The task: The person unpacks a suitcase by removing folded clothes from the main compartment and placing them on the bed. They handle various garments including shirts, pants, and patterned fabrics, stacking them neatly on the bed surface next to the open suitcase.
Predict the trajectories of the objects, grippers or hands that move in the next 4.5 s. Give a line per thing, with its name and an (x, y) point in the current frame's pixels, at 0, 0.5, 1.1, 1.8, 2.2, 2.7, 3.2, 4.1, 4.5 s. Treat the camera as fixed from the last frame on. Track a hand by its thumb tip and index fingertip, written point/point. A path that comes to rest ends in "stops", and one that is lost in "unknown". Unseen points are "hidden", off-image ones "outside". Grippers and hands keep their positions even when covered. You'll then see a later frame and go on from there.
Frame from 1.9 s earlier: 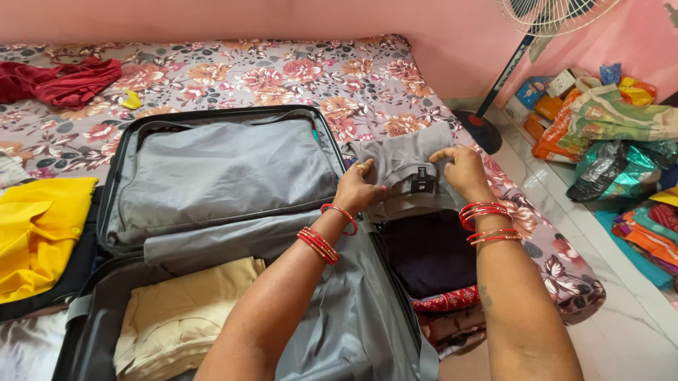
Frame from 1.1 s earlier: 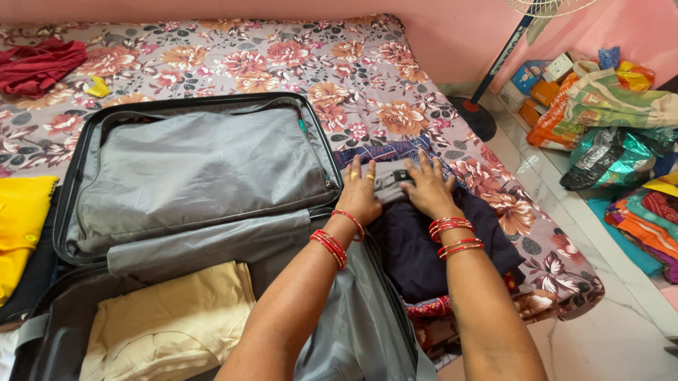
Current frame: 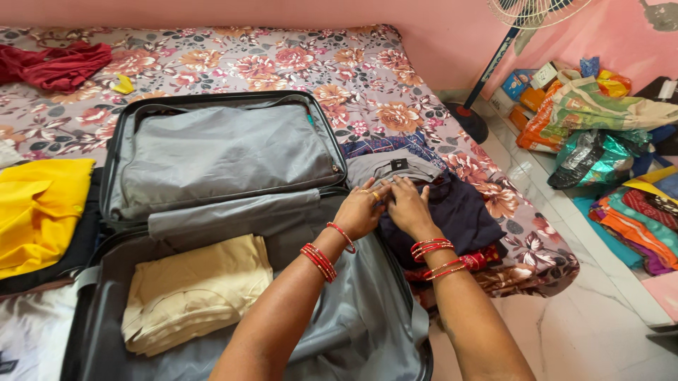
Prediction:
folded cream clothes: (196, 292) (196, 292) (196, 292) (209, 287) (211, 287) (218, 281) (217, 284) (209, 290) (223, 288)
left hand: (382, 209)/(389, 185) (323, 231)/(325, 205) (264, 286)/(258, 252) (250, 291)/(240, 262) (231, 286)/(209, 259) (233, 283)/(211, 260) (232, 280)/(214, 261) (216, 274)/(194, 256) (216, 278)/(189, 258)
right hand: (386, 198)/(384, 180) (330, 228)/(331, 206) (274, 282)/(271, 261) (265, 276)/(275, 258) (256, 279)/(268, 254) (270, 259)/(283, 240) (261, 270)/(260, 265) (255, 305)/(236, 292) (264, 282)/(273, 256)

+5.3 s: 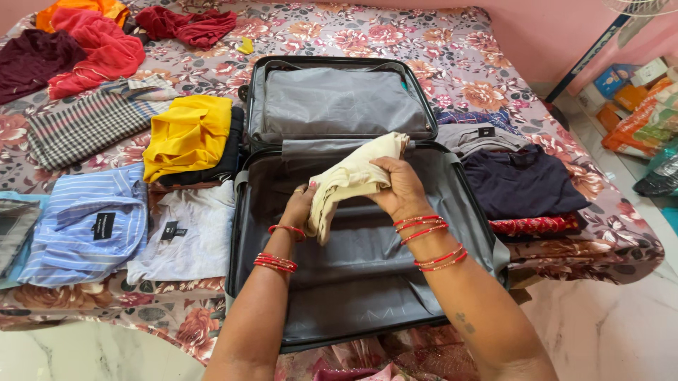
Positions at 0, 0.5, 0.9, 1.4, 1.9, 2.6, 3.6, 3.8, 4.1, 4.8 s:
folded cream clothes: (353, 177) (383, 170) (397, 171) (429, 170) (484, 167) (524, 175) (518, 182) (520, 179) (520, 182) (515, 185)
left hand: (315, 178)/(319, 182) (337, 178)/(349, 174) (344, 176)/(344, 162) (372, 171)/(367, 156) (429, 168)/(413, 134) (475, 185)/(482, 152) (479, 193)/(487, 156) (502, 205)/(507, 164) (498, 221)/(494, 177) (500, 211)/(495, 186)
right hand: (373, 161)/(367, 151) (421, 145)/(402, 141) (450, 145)/(432, 141) (489, 145)/(474, 140) (548, 157)/(546, 134) (575, 181)/(571, 166) (563, 183)/(566, 171) (525, 167)/(535, 154) (492, 185)/(503, 162) (488, 191)/(501, 165)

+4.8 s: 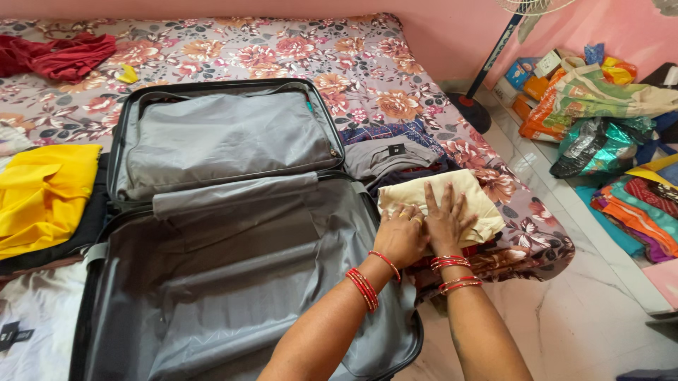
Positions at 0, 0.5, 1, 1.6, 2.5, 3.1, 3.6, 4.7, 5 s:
grey suitcase divider flap: (227, 139) (227, 139) (227, 139) (227, 139) (227, 139) (227, 139) (255, 141) (254, 176) (277, 189)
left hand: (427, 239)/(420, 212) (405, 250)/(404, 222) (331, 258)/(331, 225) (270, 246)/(260, 214) (365, 260)/(364, 222) (312, 226)/(302, 192) (259, 190)/(247, 163) (220, 199)/(217, 177) (240, 222)/(234, 193)
right hand: (419, 212)/(428, 183) (408, 223)/(416, 196) (388, 210)/(392, 194) (347, 196)/(351, 177) (393, 205)/(400, 203) (341, 152)/(342, 146) (342, 136)/(349, 130) (352, 228)/(340, 175) (359, 261)/(343, 241)

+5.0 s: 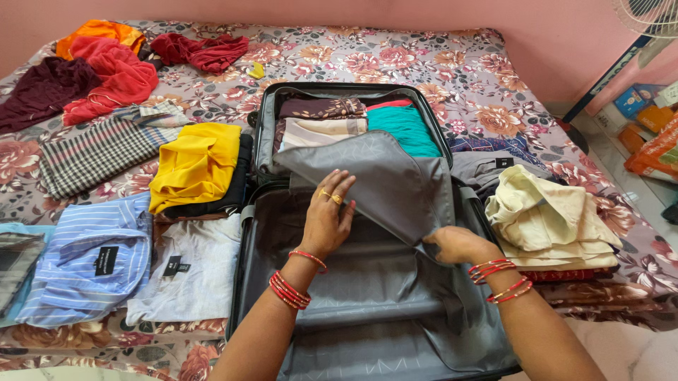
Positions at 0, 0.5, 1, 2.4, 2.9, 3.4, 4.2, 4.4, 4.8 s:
grey suitcase divider flap: (376, 180) (368, 176) (365, 182) (363, 222) stops
left hand: (351, 203)/(352, 176) (353, 218)/(354, 196) (341, 211)/(340, 189) (322, 203)/(317, 175) (328, 216)/(326, 182) (324, 220)/(323, 187) stops
right hand: (440, 258)/(424, 237) (406, 180)/(415, 157) (400, 174)/(422, 155) (332, 180)/(329, 159) (336, 191)/(331, 183) (322, 174)/(314, 157) (313, 169)/(308, 150) (317, 156)/(318, 147) (308, 163)/(311, 148)

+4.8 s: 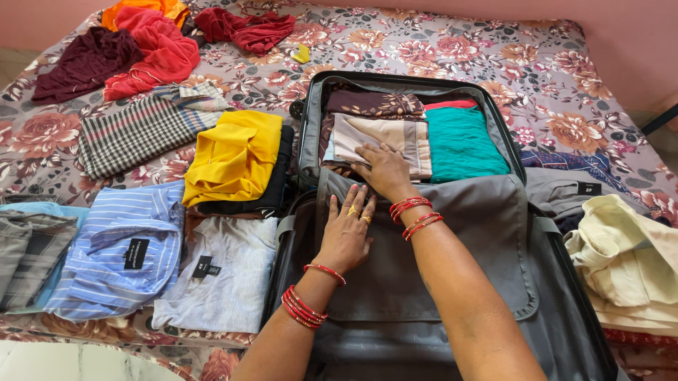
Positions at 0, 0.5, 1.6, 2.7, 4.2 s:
folded beige and mauve striped cloth: (380, 145) (380, 146) (363, 201) (587, 235) (637, 255)
left hand: (370, 240)/(373, 196) (369, 240)/(372, 195) (342, 205)/(338, 189) (514, 242)/(507, 216) (571, 315)/(579, 260)
right hand: (353, 167)/(357, 149) (356, 168)/(354, 146) (396, 237)/(372, 219) (612, 228)/(610, 205) (581, 238)/(602, 219)

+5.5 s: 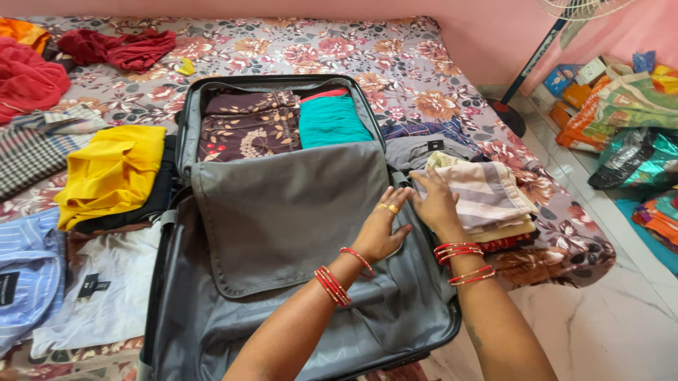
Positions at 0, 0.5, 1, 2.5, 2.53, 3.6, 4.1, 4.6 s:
folded brown floral cloth: (248, 137) (248, 137) (248, 137) (257, 136) (256, 136) (249, 127) (241, 164) (255, 161)
left hand: (409, 228)/(409, 188) (335, 211)/(328, 177) (273, 193)/(255, 159) (256, 192)/(258, 184) (256, 192)/(257, 184) (250, 180)/(255, 183) (248, 184)/(251, 179) (262, 176)/(272, 174)
right hand: (410, 193)/(412, 174) (335, 197)/(334, 183) (272, 151)/(267, 149) (246, 163)/(247, 154) (245, 165)/(244, 155) (268, 147)/(267, 144) (270, 188)/(266, 188) (348, 168)/(310, 178)

